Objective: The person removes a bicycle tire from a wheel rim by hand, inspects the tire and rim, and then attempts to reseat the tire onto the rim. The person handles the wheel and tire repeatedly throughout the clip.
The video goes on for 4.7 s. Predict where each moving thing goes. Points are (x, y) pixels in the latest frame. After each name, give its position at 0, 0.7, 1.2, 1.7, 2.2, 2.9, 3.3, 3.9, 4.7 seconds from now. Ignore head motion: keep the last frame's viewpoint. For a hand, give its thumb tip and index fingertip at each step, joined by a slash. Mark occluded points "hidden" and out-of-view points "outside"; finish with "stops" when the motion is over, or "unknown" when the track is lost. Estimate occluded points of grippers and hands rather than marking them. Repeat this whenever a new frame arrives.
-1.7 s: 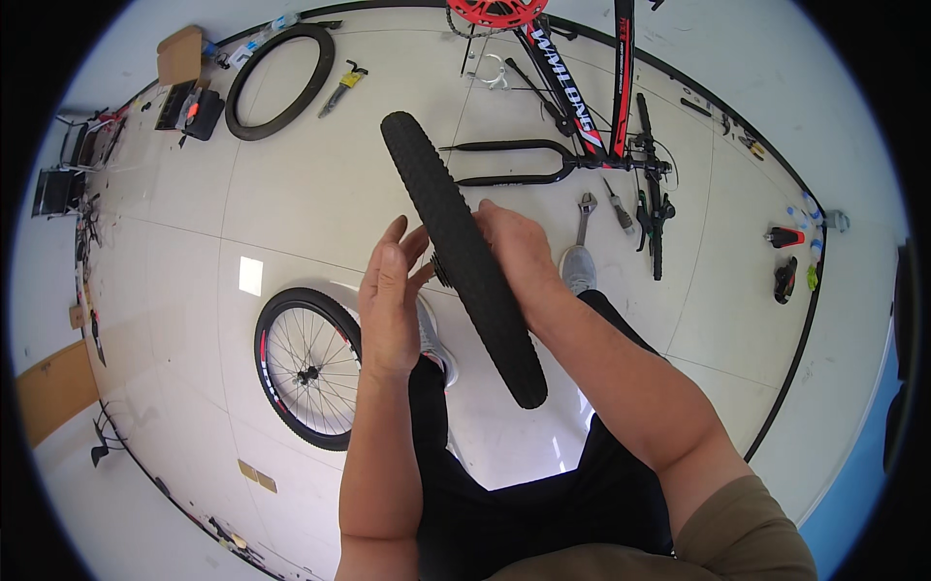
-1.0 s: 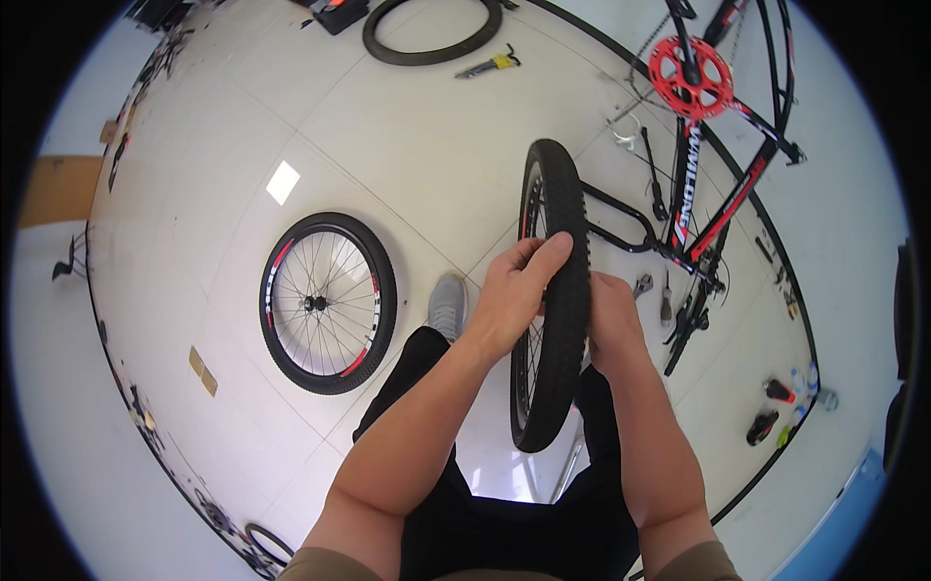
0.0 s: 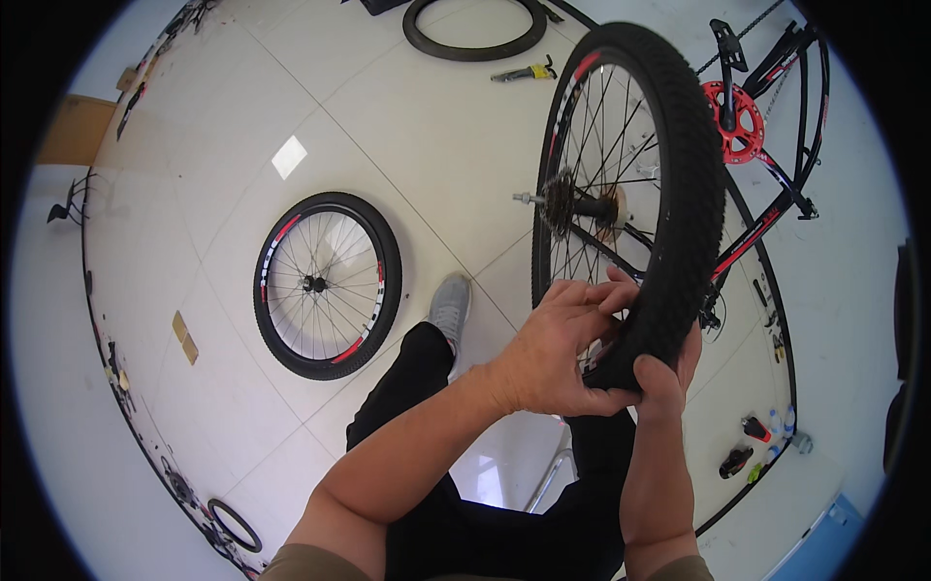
bicycle wheel with black tire and sprocket cassette: (618, 212) (591, 229) (583, 242) (573, 307) (566, 327) (545, 337) (556, 235) (526, 200) (561, 237)
left hand: (620, 390)/(622, 330) (569, 343)/(572, 306) (614, 286)/(583, 222) (589, 252)/(561, 293) (600, 261)/(581, 299) (586, 248)/(582, 282) (542, 279)/(544, 260) (525, 218)/(526, 214) (572, 352)/(567, 326)
right hand: (643, 354)/(644, 271) (596, 288)/(614, 274) (637, 290)/(602, 299) (667, 264)/(616, 254) (634, 287)/(597, 291) (592, 300)/(555, 306) (510, 419)/(540, 331) (502, 333)/(525, 302) (593, 270)/(584, 244)

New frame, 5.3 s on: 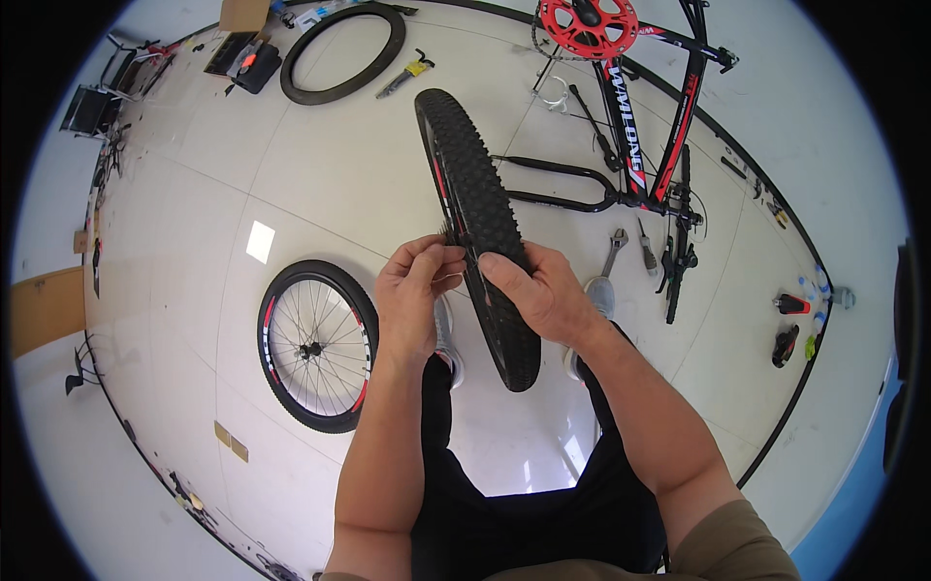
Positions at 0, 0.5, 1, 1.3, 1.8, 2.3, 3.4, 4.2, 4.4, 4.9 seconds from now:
bicycle wheel with black tire and sprocket cassette: (479, 241) (446, 270) (446, 276) (454, 291) (460, 318) (453, 322) (427, 225) (469, 271) (462, 278) (451, 304)
left hand: (434, 247)/(444, 237) (381, 230)/(418, 217) (391, 230)/(423, 228) (391, 232)/(442, 249) (396, 236)/(436, 246) (393, 229)/(440, 242) (404, 231)/(424, 226) (483, 393)/(471, 349) (421, 288)/(404, 262) (392, 231)/(429, 239)
right hand: (488, 258)/(481, 272) (459, 382)/(472, 355) (473, 401)/(478, 369) (529, 229)/(509, 247) (434, 340)/(446, 276) (426, 352)/(439, 284) (446, 317)/(459, 280) (468, 295)/(472, 256) (459, 307)/(464, 267) (466, 345)/(467, 330)

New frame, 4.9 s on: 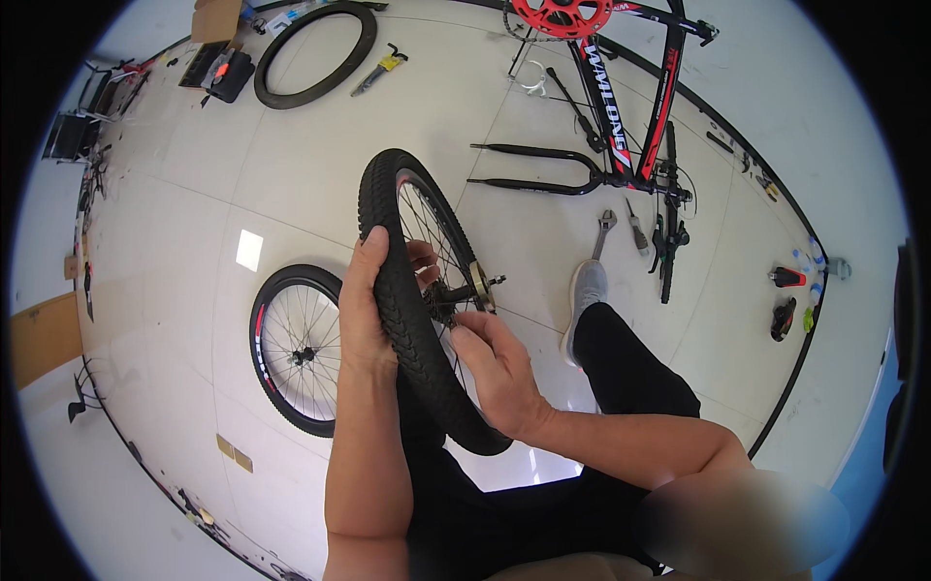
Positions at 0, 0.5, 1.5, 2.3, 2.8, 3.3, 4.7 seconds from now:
bicycle wheel with black tire and sprocket cassette: (435, 299) (469, 285) (467, 280) (435, 283) (472, 276) (462, 279) (488, 308)
left hand: (368, 230)/(408, 234) (403, 235)/(417, 237) (306, 264)/(336, 218) (576, 321)/(528, 267) (287, 259)/(306, 245) (295, 258)/(313, 239) (325, 243)/(333, 234)
right hand: (453, 341)/(455, 324) (481, 329)/(502, 235) (504, 272)/(518, 163) (521, 242)/(503, 159) (581, 278)/(573, 103) (510, 276)/(500, 193) (532, 313)/(570, 231)

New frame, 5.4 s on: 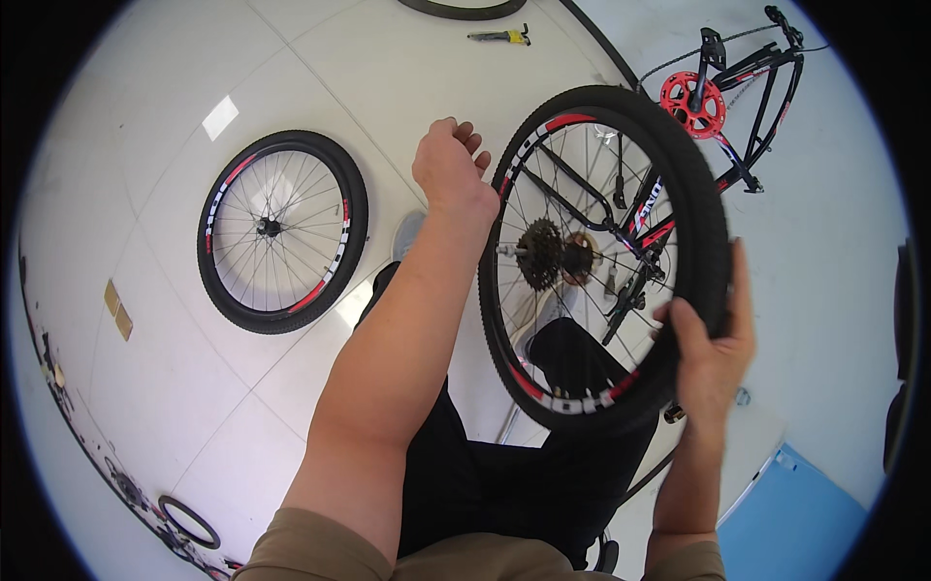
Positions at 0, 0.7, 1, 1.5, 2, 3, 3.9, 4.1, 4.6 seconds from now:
bicycle wheel with black tire and sprocket cassette: (594, 259) (546, 249) (544, 248) (556, 265) (555, 261) (531, 212) (536, 251) (544, 238) (553, 242)
left hand: (449, 125)/(452, 124) (459, 124)/(459, 123) (442, 123)/(445, 121) (448, 123)/(450, 120) (467, 126)/(469, 124) (426, 117)/(433, 112) (421, 115)/(425, 108) (422, 117)/(428, 108) (428, 106)/(436, 106)
right hand: (681, 301)/(730, 242) (588, 234)/(621, 188) (592, 282)/(655, 233) (586, 325)/(636, 281) (580, 318)/(640, 283) (559, 205)/(596, 149) (588, 268)/(608, 233) (600, 233)/(611, 210) (621, 236)/(647, 200)

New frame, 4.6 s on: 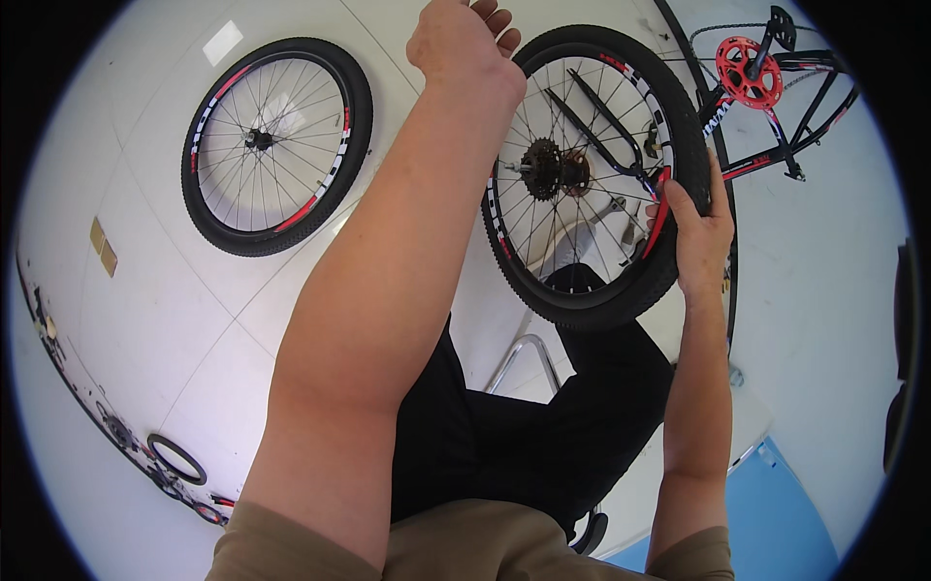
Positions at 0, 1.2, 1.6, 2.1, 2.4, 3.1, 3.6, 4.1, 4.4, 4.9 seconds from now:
bicycle wheel with black tire and sprocket cassette: (588, 174) (690, 192) (573, 149) (581, 149) (591, 150) (593, 165) (638, 137) (730, 201) (582, 150) (586, 143)
left hand: outside/(468, 2) outside outside outside outside outside (440, 8)/outside outside outside outside
right hand: (669, 182)/(699, 151) (800, 186)/(830, 145) (638, 92)/(671, 63) (679, 186)/(734, 151) (640, 229)/(700, 192) (621, 252)/(691, 223) (760, 187)/(796, 147) (820, 172)/(817, 149) (660, 125)/(691, 93) (623, 231)/(698, 195)

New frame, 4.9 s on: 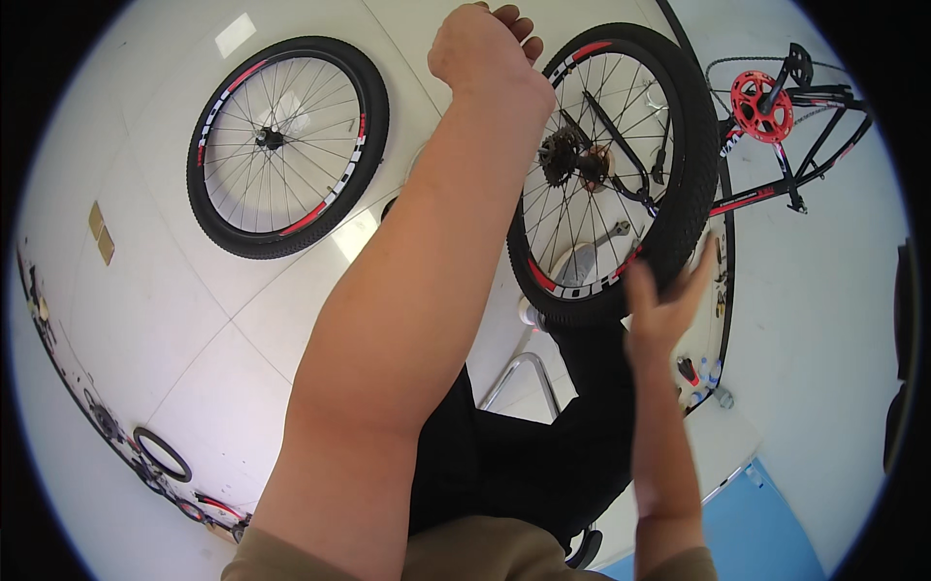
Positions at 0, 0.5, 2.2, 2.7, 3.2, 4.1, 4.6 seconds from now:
bicycle wheel with black tire and sprocket cassette: (607, 171) (601, 198) (749, 248) (604, 144) (610, 155) (606, 193) (655, 185)
left hand: (483, 10)/(493, 11) (483, 13)/(492, 12) (515, 14)/(528, 16) (482, 5)/(493, 5) (467, 5)/(473, 1) (475, 6)/(484, 5) (480, 21)/(483, 17)
right hand: (636, 262)/(710, 230) (637, 263)/(650, 250) (853, 299)/(866, 271) (662, 164)/(707, 125) (625, 248)/(657, 227) (645, 281)/(707, 252) (761, 249)/(807, 213)

